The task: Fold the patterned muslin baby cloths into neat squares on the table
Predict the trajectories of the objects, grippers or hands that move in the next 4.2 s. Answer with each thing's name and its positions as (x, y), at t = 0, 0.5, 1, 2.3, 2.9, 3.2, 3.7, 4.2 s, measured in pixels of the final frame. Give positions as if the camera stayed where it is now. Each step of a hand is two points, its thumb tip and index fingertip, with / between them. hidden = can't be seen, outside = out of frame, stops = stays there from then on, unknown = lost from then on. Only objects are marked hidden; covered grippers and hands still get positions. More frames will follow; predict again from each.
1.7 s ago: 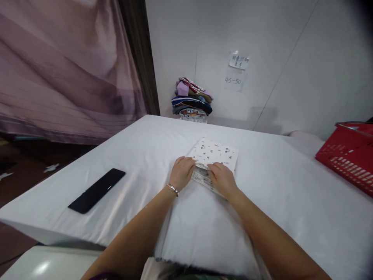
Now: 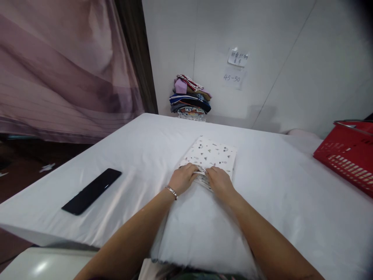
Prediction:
left hand: (197, 173)/(198, 172) (191, 169)/(194, 168) (180, 168)/(185, 167) (194, 175)/(194, 177) (188, 173)/(191, 172) (185, 172)/(186, 173) (181, 171)/(180, 173) (183, 172)/(183, 162)
right hand: (207, 173)/(206, 174) (207, 174)/(206, 173) (207, 174)/(206, 175) (203, 181)/(204, 174) (207, 175)/(207, 177) (207, 175)/(206, 177) (203, 180)/(204, 178) (204, 178)/(204, 177)

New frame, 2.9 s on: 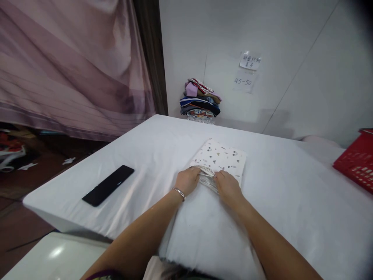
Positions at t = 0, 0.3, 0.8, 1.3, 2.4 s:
left hand: (197, 175)/(200, 174) (194, 173)/(194, 174) (190, 172)/(189, 174) (192, 173)/(192, 163) (189, 168)/(192, 164)
right hand: (216, 177)/(216, 180) (216, 178)/(215, 180) (211, 183)/(212, 181) (213, 181)/(212, 180) (218, 185)/(213, 180)

